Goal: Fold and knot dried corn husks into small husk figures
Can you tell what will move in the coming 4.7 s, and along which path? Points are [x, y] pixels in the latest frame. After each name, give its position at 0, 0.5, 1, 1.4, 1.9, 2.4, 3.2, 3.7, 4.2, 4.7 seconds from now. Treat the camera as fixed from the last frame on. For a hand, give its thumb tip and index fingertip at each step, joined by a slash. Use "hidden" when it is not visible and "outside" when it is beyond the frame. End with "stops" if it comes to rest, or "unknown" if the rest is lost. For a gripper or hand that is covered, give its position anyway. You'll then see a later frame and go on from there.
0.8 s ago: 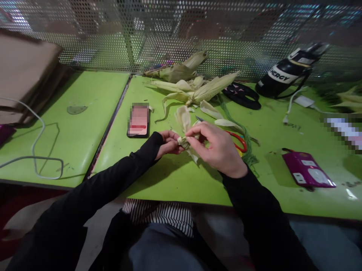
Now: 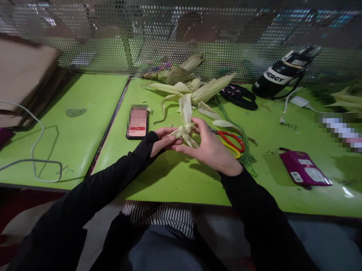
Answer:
knotted corn husk figure: [186, 131] [188, 127] [182, 139] [182, 142] [185, 151] [175, 135] [178, 140] [179, 141] [185, 154] [187, 156]
left hand: [178, 135]/[179, 129] [183, 148]/[180, 144] [175, 140]/[177, 144] [185, 143]/[181, 138] [183, 149]/[186, 157] [175, 127]/[177, 139] [187, 143]/[182, 143] [181, 139]/[185, 145] [190, 149]/[183, 163] [191, 149]/[181, 165]
right hand: [177, 144]/[185, 121] [187, 133]/[191, 124] [189, 133]/[185, 133] [180, 136]/[182, 136] [184, 133]/[187, 139] [192, 127]/[196, 131] [185, 135]/[183, 135] [188, 125]/[188, 133] [172, 140]/[174, 150] [174, 134]/[176, 139]

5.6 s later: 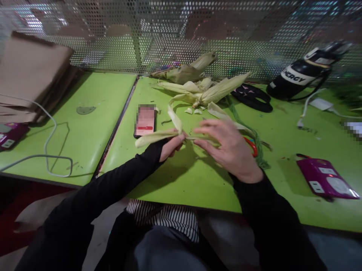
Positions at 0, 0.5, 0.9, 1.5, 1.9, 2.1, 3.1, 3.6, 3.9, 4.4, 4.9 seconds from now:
knotted corn husk figure: [182, 135] [181, 130] [184, 136] [184, 139] [192, 149] [190, 147] [188, 139] [187, 141] [186, 137] stops
left hand: [186, 133]/[186, 141] [188, 134]/[191, 130] [190, 138]/[196, 135] [189, 140]/[191, 142] [196, 149]/[195, 159] [195, 148]/[196, 154] [187, 139]/[183, 145] [192, 139]/[187, 141] [195, 143]/[186, 133] [186, 140]/[183, 137] [183, 145]/[186, 140]
right hand: [196, 141]/[202, 148] [177, 143]/[185, 149] [176, 154]/[189, 165] [198, 130]/[192, 135] [195, 134]/[191, 140] [199, 129]/[194, 136] [190, 136]/[192, 145] [190, 137]/[191, 145] [187, 142]/[188, 145] [188, 145]/[189, 151] [187, 146]/[189, 152]

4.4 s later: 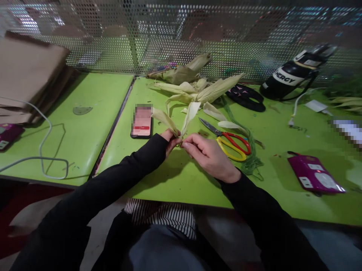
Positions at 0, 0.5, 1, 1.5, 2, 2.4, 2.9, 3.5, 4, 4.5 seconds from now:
knotted corn husk figure: [180, 138] [180, 138] [179, 138] [188, 148] [188, 138] [182, 134] [182, 136] [175, 126] [181, 131] [178, 130]
left hand: [181, 139]/[179, 136] [179, 144]/[182, 139] [180, 139]/[182, 136] [190, 148]/[194, 156] [188, 133]/[198, 137] [189, 136]/[188, 134] [188, 134]/[186, 138] [178, 118]/[183, 121] [185, 123]/[190, 130] [182, 128]/[184, 128]
right hand: [183, 143]/[185, 150] [182, 145]/[184, 151] [186, 134]/[184, 136] [183, 139]/[187, 143] [210, 116]/[197, 123] [185, 139]/[188, 141] [186, 142]/[182, 139] [184, 137]/[185, 132] [181, 136]/[180, 137] [189, 138]/[186, 134]

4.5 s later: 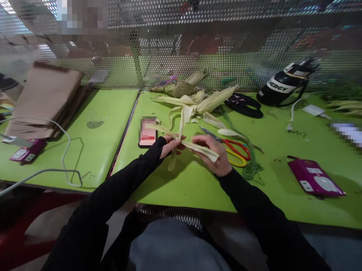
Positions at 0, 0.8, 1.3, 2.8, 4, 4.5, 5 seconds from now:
knotted corn husk figure: [180, 140] [181, 145] [180, 143] [188, 146] [189, 148] [185, 148] [190, 146]
left hand: [184, 138]/[185, 138] [187, 147]/[186, 146] [181, 144]/[187, 143] [190, 148]/[188, 149] [194, 152]/[187, 153] [193, 158]/[191, 154] [195, 155]/[194, 155]
right hand: [190, 148]/[188, 144] [185, 147]/[187, 150] [187, 149]/[184, 143] [189, 147]/[197, 141] [193, 145]/[191, 145] [187, 151]/[185, 148] [188, 149]/[191, 147]

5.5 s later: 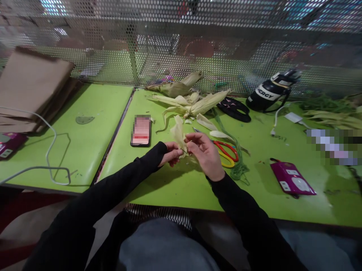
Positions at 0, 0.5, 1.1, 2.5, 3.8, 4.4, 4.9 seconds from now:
left hand: [188, 151]/[179, 155] [184, 147]/[179, 149] [185, 153]/[179, 148] [184, 149]/[180, 154] [181, 153]/[175, 146] [184, 157]/[179, 146] [186, 159]/[177, 147]
right hand: [185, 144]/[185, 139] [186, 144]/[185, 138] [180, 147]/[180, 147] [181, 148]/[181, 146] [181, 151]/[180, 153] [185, 151]/[181, 153] [186, 148]/[184, 151]

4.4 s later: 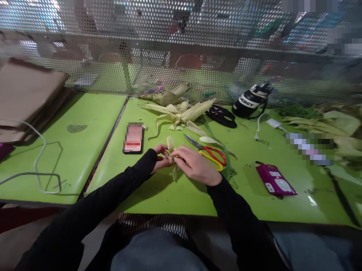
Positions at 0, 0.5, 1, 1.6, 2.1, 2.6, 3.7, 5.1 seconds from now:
right hand: [175, 157]/[172, 159] [176, 154]/[175, 157] [176, 152]/[175, 156] [175, 152]/[178, 151] [174, 152]/[174, 154] [169, 160]/[173, 155] [169, 160]/[173, 142] [181, 147]/[183, 145]

